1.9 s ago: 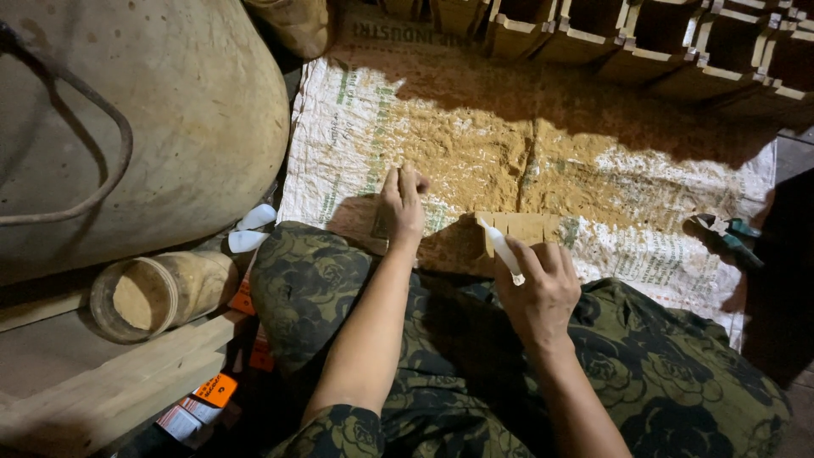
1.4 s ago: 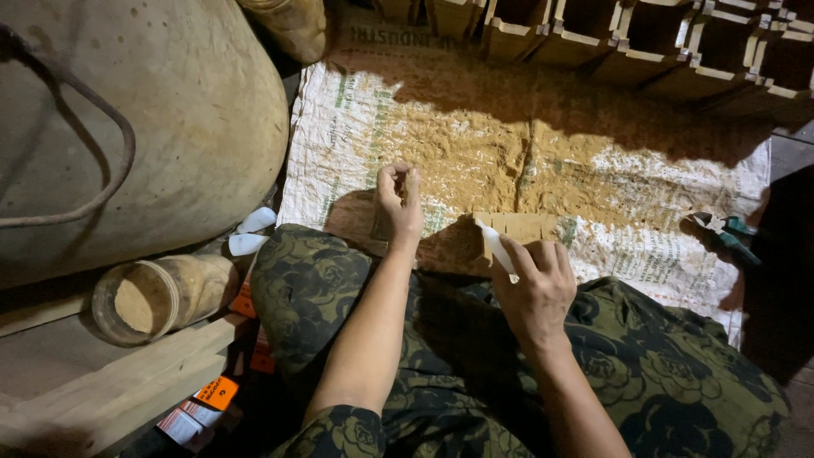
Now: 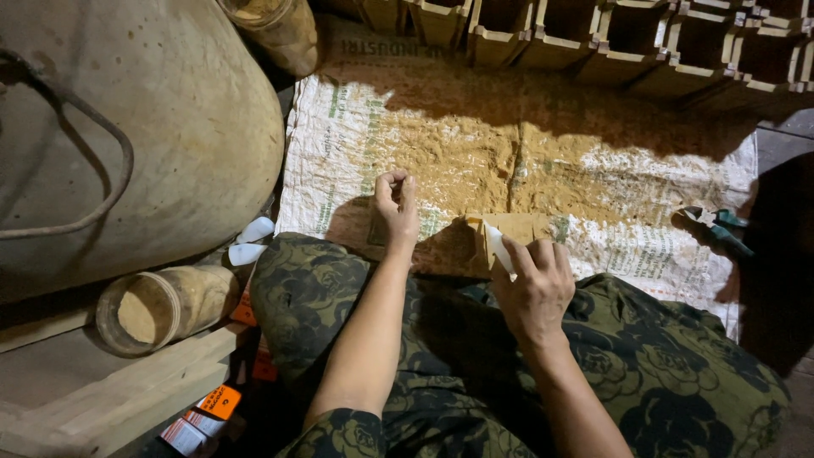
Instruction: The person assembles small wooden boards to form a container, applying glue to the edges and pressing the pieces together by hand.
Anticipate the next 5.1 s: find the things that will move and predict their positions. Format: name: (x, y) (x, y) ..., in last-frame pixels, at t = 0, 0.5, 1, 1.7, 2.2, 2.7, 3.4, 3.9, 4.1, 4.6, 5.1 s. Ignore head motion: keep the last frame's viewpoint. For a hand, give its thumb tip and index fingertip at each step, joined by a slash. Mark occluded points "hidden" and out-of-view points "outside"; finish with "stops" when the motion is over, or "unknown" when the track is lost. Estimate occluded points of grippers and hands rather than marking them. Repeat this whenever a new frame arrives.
small white glue bottle: (500, 249) (510, 250) (522, 249) (538, 251) (546, 250) (552, 249) (564, 248) (546, 258) (543, 258) (549, 258) (698, 229)
left hand: (408, 178)/(404, 178) (407, 178)/(403, 177) (408, 178)/(404, 177) (409, 179)/(404, 178) (409, 180)/(405, 179) (410, 180)/(405, 178) (410, 180)/(405, 178) (412, 180)/(407, 179) (412, 181)/(407, 180) (410, 180)/(404, 179) (436, 200)/(443, 207)
right hand: (505, 257)/(506, 241) (514, 257)/(516, 243) (524, 256)/(527, 244) (542, 256)/(546, 246) (548, 254)/(553, 245) (554, 256)/(559, 245) (566, 254)/(572, 248) (546, 263)/(553, 256) (544, 258)/(549, 251) (549, 261)/(555, 254) (685, 231)/(696, 227)

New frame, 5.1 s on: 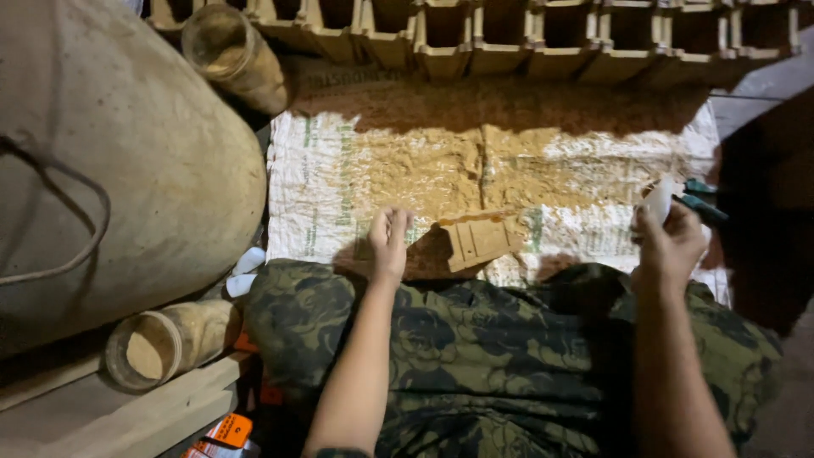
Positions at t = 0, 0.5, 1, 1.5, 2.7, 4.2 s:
small white glue bottle: (658, 204) (670, 215) (669, 223) (664, 225) (634, 210) (610, 226)
small grooved wooden container: (483, 240) (488, 243) (496, 237) (473, 232) (431, 233) (433, 239)
left hand: (401, 211)/(410, 217) (479, 274)/(450, 247) (482, 261)/(471, 253) (489, 239)/(463, 231) (436, 248)/(419, 231) (399, 247)/(397, 230)
right hand: (645, 208)/(657, 202) (661, 214)/(676, 224) (662, 227)/(676, 226) (659, 237)/(672, 227) (632, 226)/(656, 205) (480, 273)/(479, 261)

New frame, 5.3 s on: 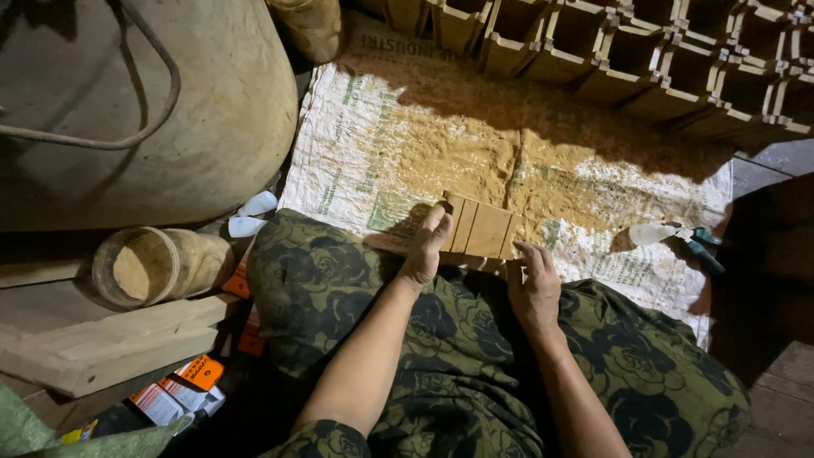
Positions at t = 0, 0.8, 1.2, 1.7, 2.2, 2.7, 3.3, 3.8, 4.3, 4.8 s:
small grooved wooden container: (480, 229) (483, 234) (489, 238) (494, 241) (496, 244) (470, 228) (454, 214) (460, 211) (461, 189) (461, 183)
left hand: (446, 219)/(446, 203) (442, 215)/(454, 208) (458, 220)/(469, 212) (470, 228)/(466, 233) (446, 222)/(452, 252) (449, 195)/(440, 216) (421, 193)/(433, 200) (427, 180)/(441, 189) (459, 192)/(449, 193) (442, 178)/(438, 197)
right hand: (514, 258)/(518, 243) (517, 262)/(518, 244) (497, 271)/(511, 253) (516, 268)/(514, 267) (512, 249)/(517, 265) (544, 231)/(531, 221) (536, 247)/(530, 244) (533, 245)/(527, 240) (553, 249)/(562, 232) (526, 198)/(537, 168)

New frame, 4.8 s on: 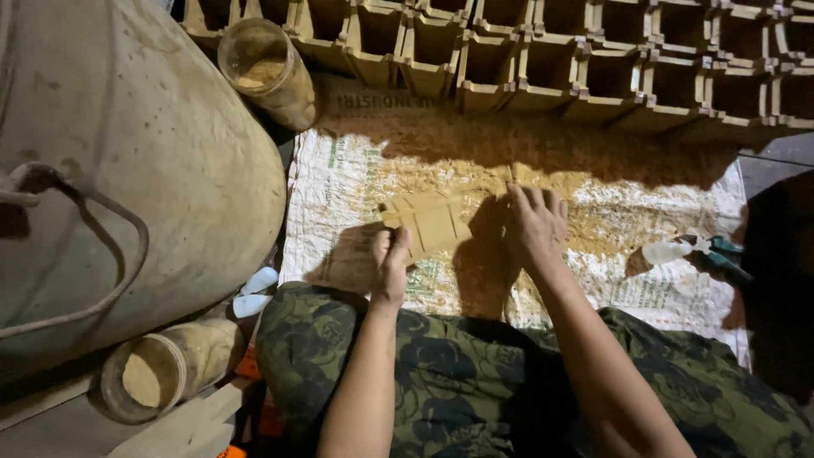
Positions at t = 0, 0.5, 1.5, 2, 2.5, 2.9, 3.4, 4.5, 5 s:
small grooved wooden container: (427, 224) (445, 236) (459, 247) (463, 251) (463, 253) (464, 253) stops
left hand: (407, 223)/(408, 239) (421, 234)/(419, 241) (444, 254)/(438, 255) (459, 259)/(449, 260) (450, 255)/(437, 256) (456, 260)/(447, 261) (455, 261)/(447, 261) (472, 266)/(456, 259) (458, 264)/(440, 256)
right hand: (505, 218)/(510, 188) (504, 243)/(502, 237) (492, 249)/(498, 233) (486, 267)/(498, 236) (495, 255)/(503, 239) (493, 266)/(504, 238) (487, 263)/(500, 235) (490, 237)/(504, 223) (511, 237)/(513, 224)

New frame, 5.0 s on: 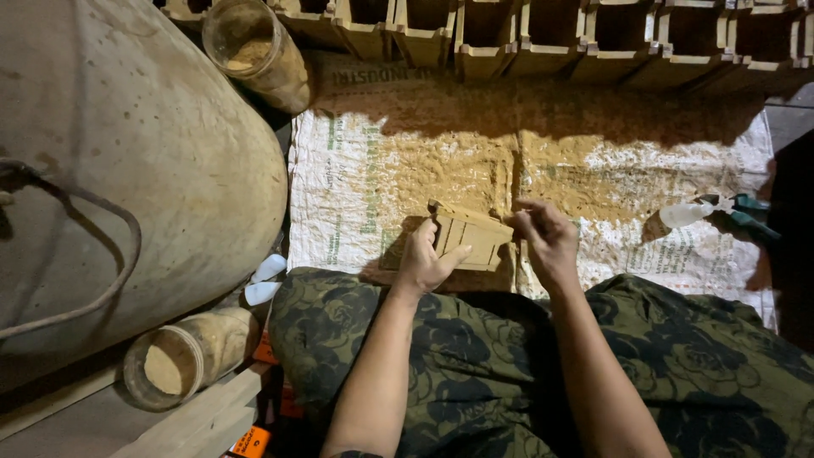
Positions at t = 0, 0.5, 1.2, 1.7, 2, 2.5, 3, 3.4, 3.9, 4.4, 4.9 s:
left hand: (460, 249)/(441, 241) (465, 249)/(446, 244) (463, 249)/(446, 241) (461, 254)/(445, 238) (462, 254)/(445, 241) (466, 253)/(445, 243) (461, 254)/(441, 241) (465, 250)/(445, 240) (465, 256)/(448, 238) (466, 253)/(458, 235) (466, 257)/(458, 241)
right hand: (513, 217)/(516, 203) (496, 227)/(508, 202) (526, 208)/(523, 199) (517, 218)/(517, 212) (484, 233)/(490, 227) (495, 217)/(502, 211) (493, 209)/(504, 199) (476, 220)/(491, 196) (516, 216)/(514, 217) (470, 225)/(477, 221) (470, 218)/(487, 204)

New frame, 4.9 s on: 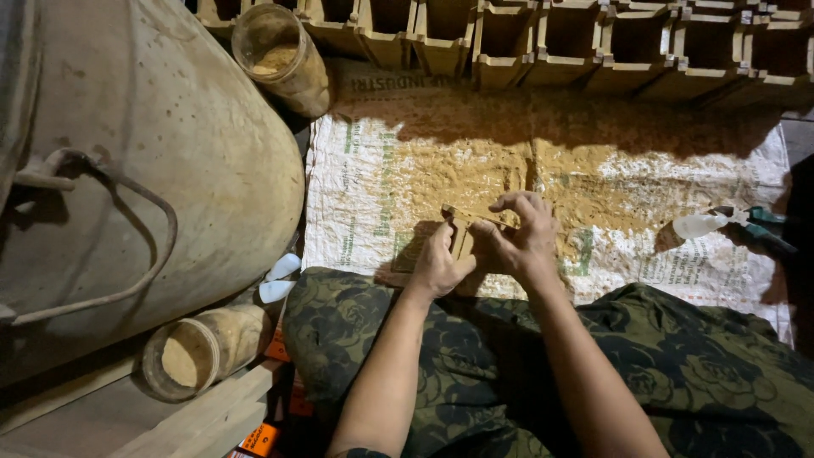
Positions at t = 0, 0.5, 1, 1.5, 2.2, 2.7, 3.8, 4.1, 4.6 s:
left hand: (474, 265)/(467, 250) (466, 263)/(467, 238) (484, 264)/(466, 246) (474, 262)/(454, 247) (474, 258)/(471, 239) (469, 264)/(455, 246) (475, 261)/(473, 233) (483, 261)/(468, 233) (474, 258)/(464, 245)
right hand: (479, 227)/(496, 213) (469, 224)/(491, 206) (495, 204)/(507, 197) (522, 219)/(531, 218) (488, 212)/(493, 208) (515, 197)/(519, 198) (457, 251)/(462, 229) (454, 254)/(452, 223) (441, 262)/(441, 223)

